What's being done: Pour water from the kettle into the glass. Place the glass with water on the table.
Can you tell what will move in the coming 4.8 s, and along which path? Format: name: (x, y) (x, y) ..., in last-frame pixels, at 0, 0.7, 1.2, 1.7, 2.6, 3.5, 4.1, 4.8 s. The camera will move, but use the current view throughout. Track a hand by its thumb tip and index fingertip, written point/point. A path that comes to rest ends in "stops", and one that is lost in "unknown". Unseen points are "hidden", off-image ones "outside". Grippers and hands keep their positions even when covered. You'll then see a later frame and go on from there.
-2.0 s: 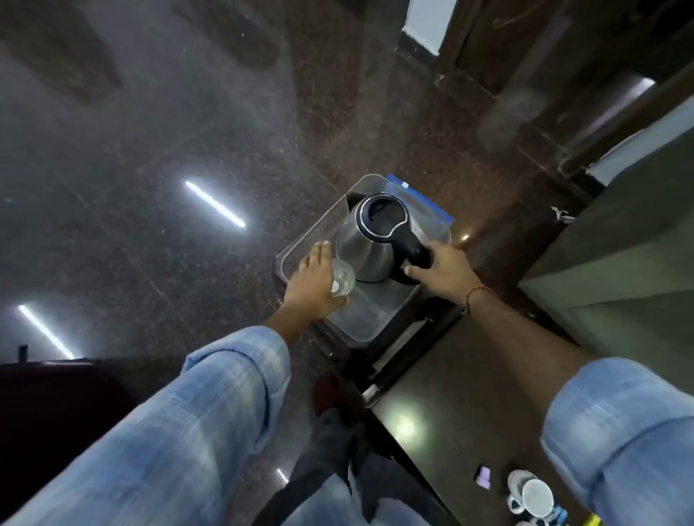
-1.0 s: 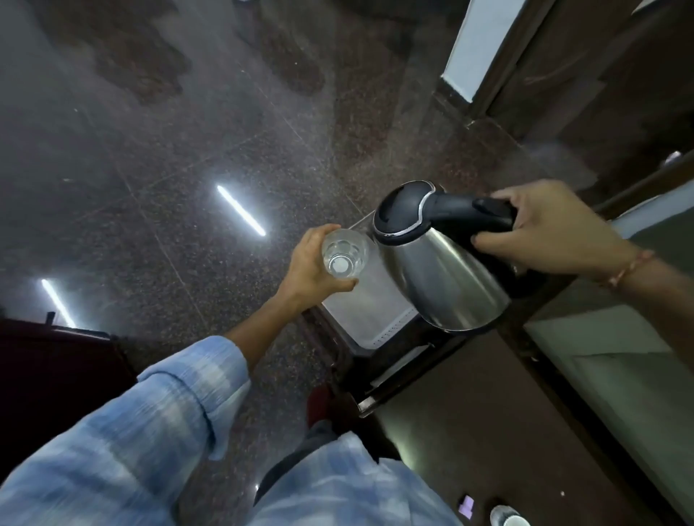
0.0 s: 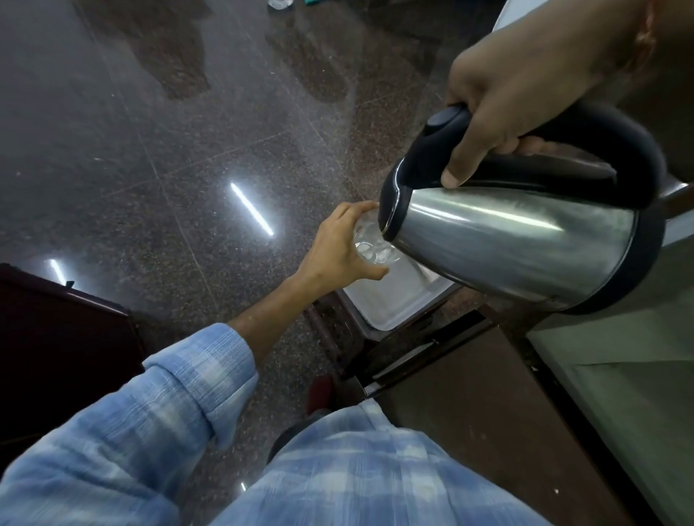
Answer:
steel kettle with black handle: hidden hidden hidden hidden (406, 245) (398, 261) stops
clear drinking glass: hidden hidden hidden hidden (345, 251) (398, 278) (581, 434) outside

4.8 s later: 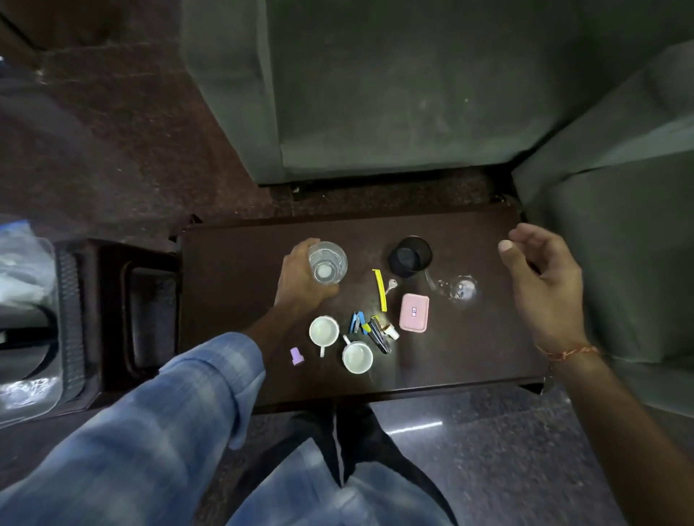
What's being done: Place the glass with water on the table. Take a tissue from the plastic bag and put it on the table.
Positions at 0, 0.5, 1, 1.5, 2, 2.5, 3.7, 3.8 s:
clear drinking glass: (326, 264) (337, 260) (341, 265) stops
clear plastic bag with blue zip: (22, 260) (22, 260) (22, 260) (22, 260) (22, 260) (22, 260) outside outside
left hand: (339, 289)/(318, 244) (346, 285)/(333, 246) (348, 290)/(336, 252) (340, 292)/(327, 233) (318, 335)/(303, 261) (224, 361)/(151, 298) outside outside
right hand: (506, 243)/(516, 228) (481, 265)/(491, 252) (478, 301)/(490, 290) (464, 315)/(475, 302) (482, 289)/(495, 268) (375, 243)/(382, 215) outside outside

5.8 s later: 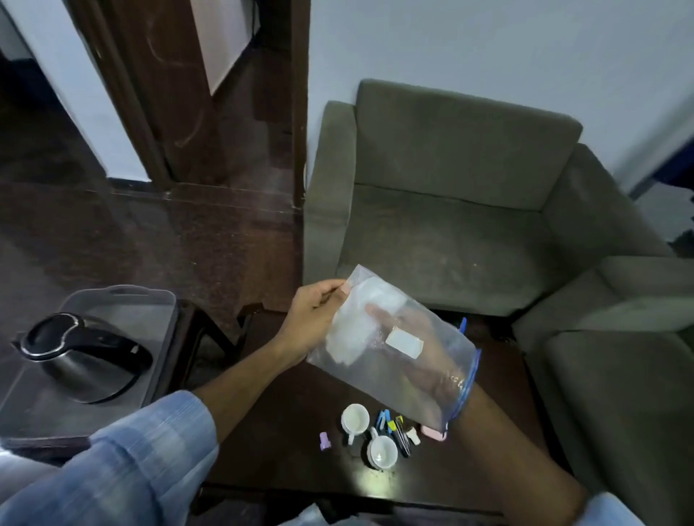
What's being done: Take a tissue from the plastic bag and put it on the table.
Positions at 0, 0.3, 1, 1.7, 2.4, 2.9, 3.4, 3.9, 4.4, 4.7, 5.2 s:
clear plastic bag with blue zip: (396, 347) (409, 338) (401, 296) (383, 313) (399, 330) (395, 348) (427, 348) (473, 343) (486, 357) (529, 355) (510, 400)
white tissue: hidden (426, 337) (478, 370) (444, 366) (454, 363) (446, 361) stops
left hand: (349, 285)/(361, 287) (352, 282)/(363, 283) (366, 275)/(375, 276) (350, 290)/(361, 296) (371, 285)/(376, 292) (371, 309)/(377, 318) (409, 300)/(415, 307) (435, 271)/(424, 280) (464, 322)/(472, 317) (482, 312)/(496, 311) (459, 364)/(469, 363)

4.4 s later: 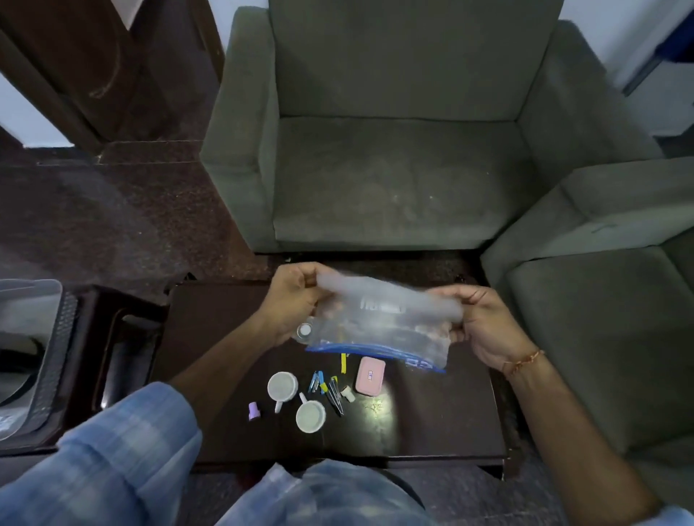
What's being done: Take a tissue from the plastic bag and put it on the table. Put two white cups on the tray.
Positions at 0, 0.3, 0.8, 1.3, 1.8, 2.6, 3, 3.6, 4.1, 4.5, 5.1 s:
clear plastic bag with blue zip: (382, 321) (440, 310) (448, 349) (452, 355) stops
white cup: (282, 387) (282, 387) (282, 387) (282, 387) (283, 384) (273, 383) (183, 370) outside outside outside outside
white cup: (310, 416) (310, 416) (310, 416) (310, 416) (309, 413) (297, 410) (238, 379) outside outside outside outside
left hand: (336, 289)/(341, 283) (367, 271)/(381, 269) (354, 331)/(365, 329) (301, 394)/(309, 384) (279, 413)/(272, 380) (273, 396)/(266, 366) (179, 395)/(175, 356) outside outside outside outside
right hand: (432, 307)/(423, 299) (503, 311)/(493, 313) (466, 374)/(471, 363) (453, 387)/(457, 384) (306, 427)/(320, 397) (285, 423)/(307, 396) (224, 402)/(249, 375) (17, 328)/(15, 285) outside (8, 306)/(8, 284) (31, 310)/(25, 291)

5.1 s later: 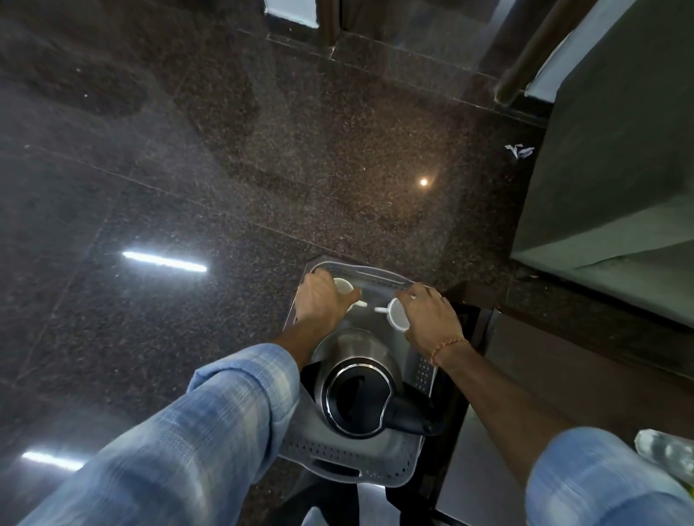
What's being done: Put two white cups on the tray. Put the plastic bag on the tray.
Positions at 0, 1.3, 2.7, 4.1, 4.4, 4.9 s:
clear plastic bag with blue zip: outside outside outside outside outside (597, 507)
left hand: (361, 289)/(324, 285) outside outside outside outside outside
right hand: (410, 326)/(397, 292) outside outside outside outside outside

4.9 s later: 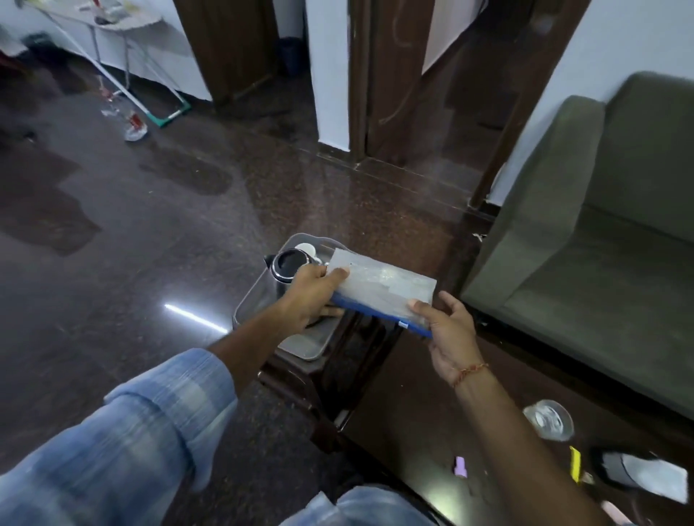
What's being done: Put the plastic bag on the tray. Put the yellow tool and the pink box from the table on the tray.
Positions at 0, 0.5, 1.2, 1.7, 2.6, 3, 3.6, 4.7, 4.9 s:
clear plastic bag with blue zip: (382, 291) (331, 239) (332, 249) (330, 249) (326, 244) (327, 245) (327, 245) hidden hidden
left hand: (346, 267)/(349, 278) (301, 203)/(297, 214) (311, 233)/(311, 234) (314, 245)/(314, 240) (303, 236)/(303, 229) (349, 216)/(358, 211) (526, 428)/(543, 421) (593, 508)/(606, 507) (581, 499)/(590, 495)
right hand: (410, 301)/(436, 288) (364, 236)/(360, 234) (351, 244)/(349, 243) (347, 238)/(344, 245) (340, 254)/(349, 249) (384, 251)/(396, 252) outside outside outside

